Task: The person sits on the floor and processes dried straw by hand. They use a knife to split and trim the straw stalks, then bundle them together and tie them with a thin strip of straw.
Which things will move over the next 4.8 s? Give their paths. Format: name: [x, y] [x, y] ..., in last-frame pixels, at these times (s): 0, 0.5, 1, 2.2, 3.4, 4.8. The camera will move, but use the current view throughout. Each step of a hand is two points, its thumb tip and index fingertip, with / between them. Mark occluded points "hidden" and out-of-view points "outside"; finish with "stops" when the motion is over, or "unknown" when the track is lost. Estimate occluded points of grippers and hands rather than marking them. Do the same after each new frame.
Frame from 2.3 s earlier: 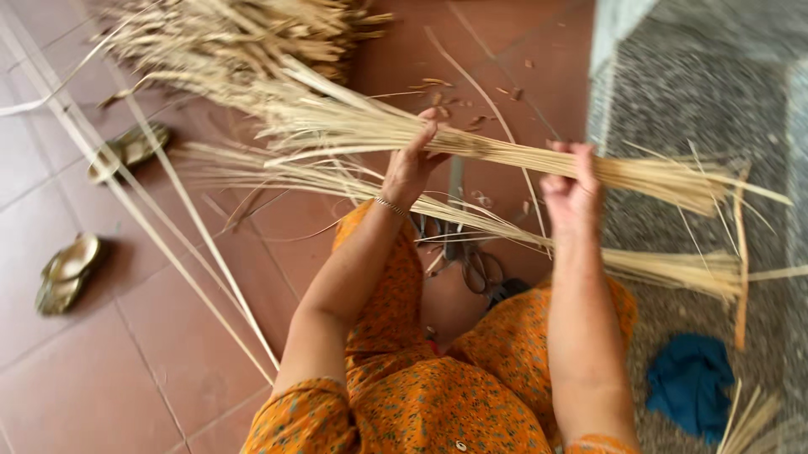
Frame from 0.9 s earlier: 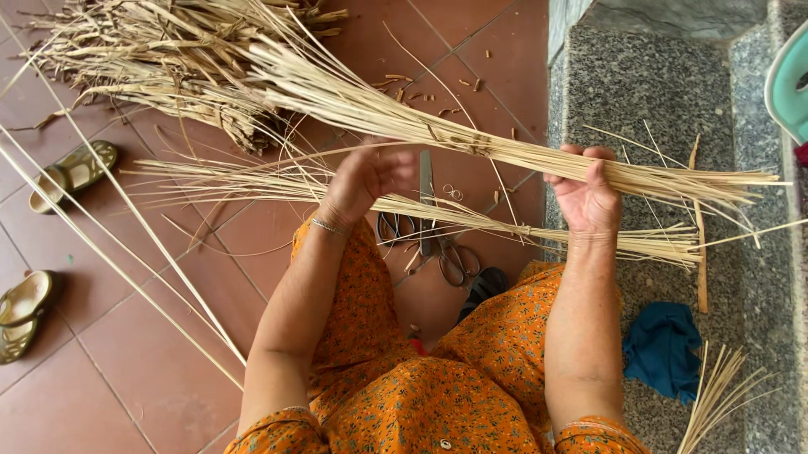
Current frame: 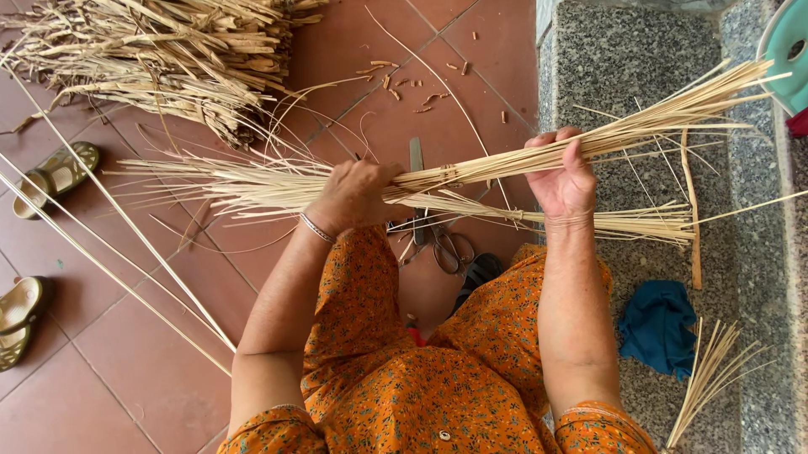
thick tied straw bundle: [461, 173] [454, 162] [455, 156] [462, 160] [476, 176] [488, 161]
left hand: [410, 212]/[402, 176] [414, 201]/[408, 187] [405, 177]/[407, 187] [410, 177]/[411, 174] [427, 181]/[420, 180] [428, 185]/[434, 162]
right hand: [575, 144]/[562, 139] [467, 174]/[460, 139] [445, 174]/[449, 147] [459, 166]/[457, 152] [480, 162]/[472, 159] [535, 146]/[525, 148]

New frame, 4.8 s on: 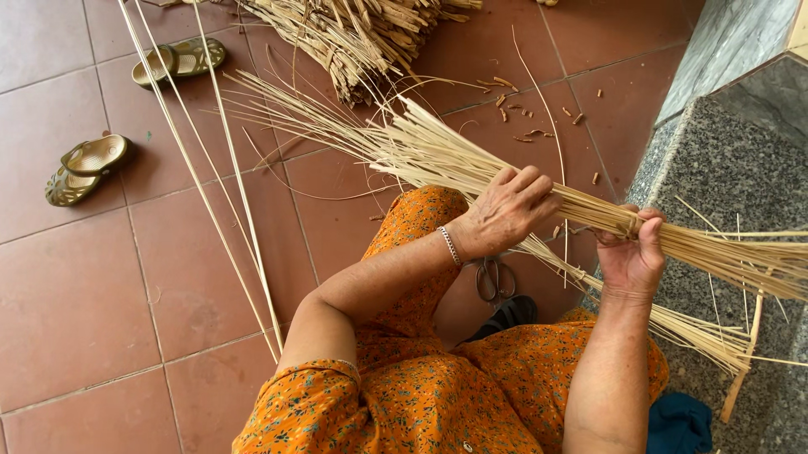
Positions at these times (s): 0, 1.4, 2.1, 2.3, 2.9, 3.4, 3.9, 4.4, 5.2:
thick tied straw bundle: [606, 217] [539, 208] [513, 202] [499, 214] [482, 213] [486, 233] [486, 234] [481, 223] [485, 232]
left hand: [538, 215]/[556, 196] [473, 220]/[493, 182] [484, 227]/[485, 217] [478, 244]/[469, 237] [481, 227]/[478, 233] [484, 241]/[475, 244] [486, 243]/[472, 246] [482, 221]/[473, 240] [479, 229]/[460, 241]
right hand: [657, 221]/[645, 220] [575, 201]/[556, 203] [568, 204]/[558, 164] [561, 198]/[542, 190] [612, 222]/[606, 211] [675, 211]/[666, 206] [622, 209]/[625, 203] [752, 275]/[746, 272] [651, 237]/[664, 228]

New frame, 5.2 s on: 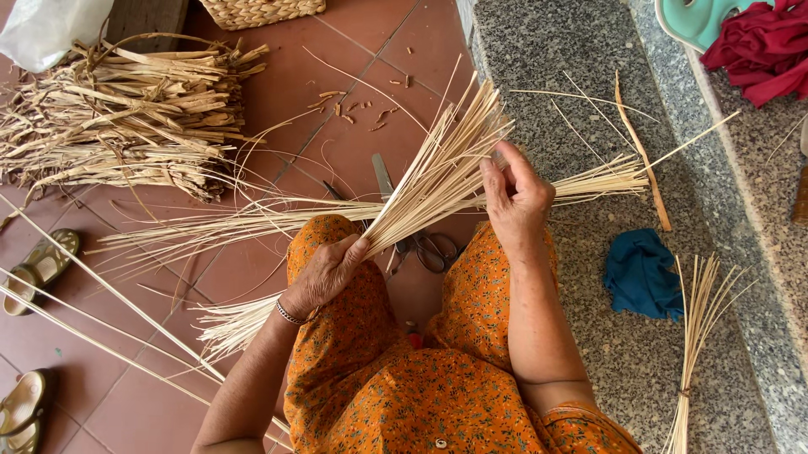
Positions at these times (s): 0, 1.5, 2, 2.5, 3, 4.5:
thick tied straw bundle: [372, 240] [364, 177] [361, 199] [347, 207] [364, 219] [275, 147]
curved thin straw strip: [376, 91] [376, 91] [376, 91] [376, 91] [376, 91] [465, 79]
left hand: [362, 242]/[361, 260] [430, 251]/[413, 226] [338, 178]/[360, 177] [344, 185]/[359, 194] [368, 234]/[358, 200] [269, 166]/[257, 174]
right hand: [486, 161]/[492, 146] [456, 189]/[453, 185] [443, 205]/[444, 190] [378, 216]/[380, 191] [378, 214]/[377, 211] [486, 127]/[492, 129]

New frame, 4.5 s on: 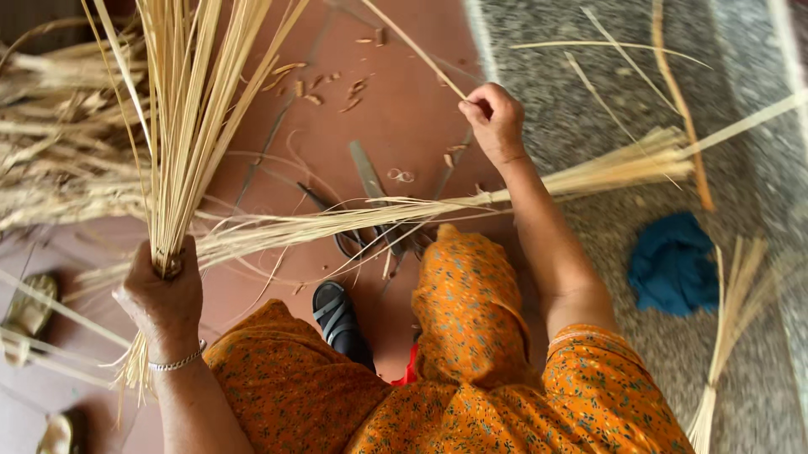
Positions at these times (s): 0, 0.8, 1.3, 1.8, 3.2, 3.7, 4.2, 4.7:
thick tied straw bundle: [167, 252] [317, 266] [320, 276] [454, 308] [751, 329] stops
thin tied straw bundle: [410, 211] [410, 211] [410, 211] [410, 211] [410, 211] [403, 243] [396, 237] [400, 198]
long straw strip: hidden hidden hidden hidden hidden hidden [579, 201] [617, 216]
left hand: [188, 239]/[174, 253] [326, 258]/[314, 245] [323, 260]/[305, 253] [431, 284]/[443, 282] [408, 255]/[394, 205] [411, 239]/[409, 230] [414, 240]/[407, 223] [453, 229]/[452, 207]
right hand: [464, 106]/[473, 107] [545, 197]/[551, 196] [574, 212]/[577, 197] [491, 288]/[485, 272] [653, 321]/[665, 315] [589, 199]/[585, 193] [594, 197]/[596, 202] [575, 212]/[580, 210]

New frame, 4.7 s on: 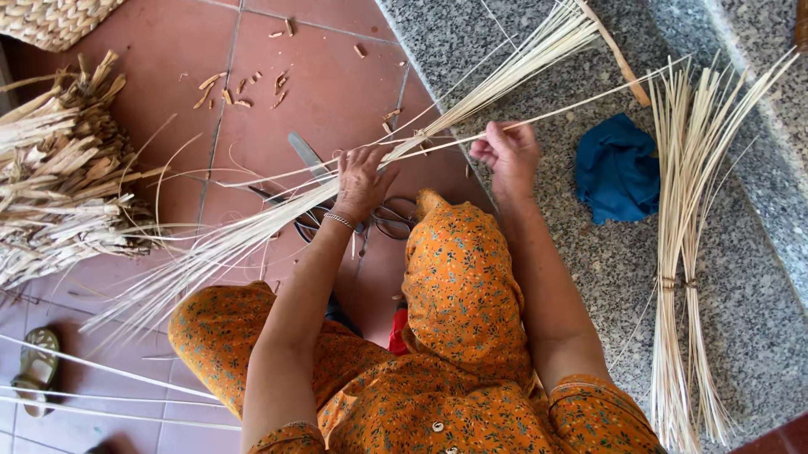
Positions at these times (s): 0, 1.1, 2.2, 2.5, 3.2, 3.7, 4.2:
large knife with dark handle: [322, 174] [322, 174] [333, 202] [313, 193] [248, 187] [257, 187] [233, 238]
long straw strip: [530, 121] [239, 91] [246, 49] [262, 50] [335, 111] [326, 148] [335, 141]
left hand: [393, 169]/[388, 148] [222, 114]/[221, 110] [217, 122]/[222, 119] [225, 138]/[235, 135] [314, 183]/[322, 178] [307, 250]/[321, 240] [311, 264]/[326, 254]
right hand: [493, 125]/[498, 124] [396, 190]/[399, 192] [381, 219]/[382, 216] [400, 222]/[398, 206] [331, 169]/[311, 149] [339, 176]/[323, 157] [334, 212]/[321, 203]

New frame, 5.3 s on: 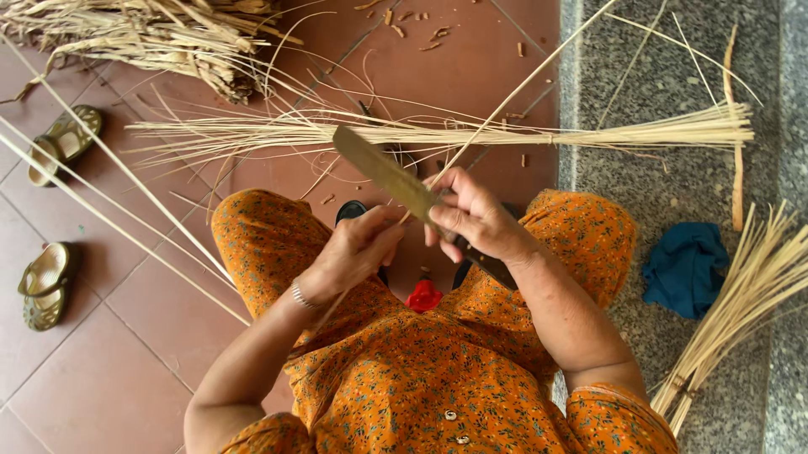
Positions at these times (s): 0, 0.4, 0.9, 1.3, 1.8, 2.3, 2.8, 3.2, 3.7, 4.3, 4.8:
large knife with dark handle: [427, 206] [462, 174] [466, 168] [480, 161] [587, 114] [418, 218] [438, 189] [472, 151] [487, 119] [383, 182] [422, 159]
long straw strip: [454, 158] [449, 184] [436, 201] [393, 234] [328, 225] [416, 207] [409, 217] [398, 216] [286, 224] [348, 195] [372, 190]
left hand: [397, 235]/[405, 220] [376, 254]/[388, 255] [367, 272]/[375, 262] [384, 243]/[389, 241] [316, 233]/[315, 228] [398, 230]/[392, 225] [380, 242]/[383, 240] [342, 261]/[346, 259] [281, 240]/[279, 233] [342, 213]/[341, 199] [369, 201]/[368, 188]
right hand: [439, 205]/[432, 190] [478, 177]/[474, 167] [477, 176]/[476, 168] [487, 170]/[489, 163] [587, 118]/[585, 105] [427, 219]/[411, 202] [451, 197]/[438, 191] [489, 162]/[478, 160] [500, 127]/[471, 105] [400, 186]/[387, 155] [432, 175]/[437, 119]

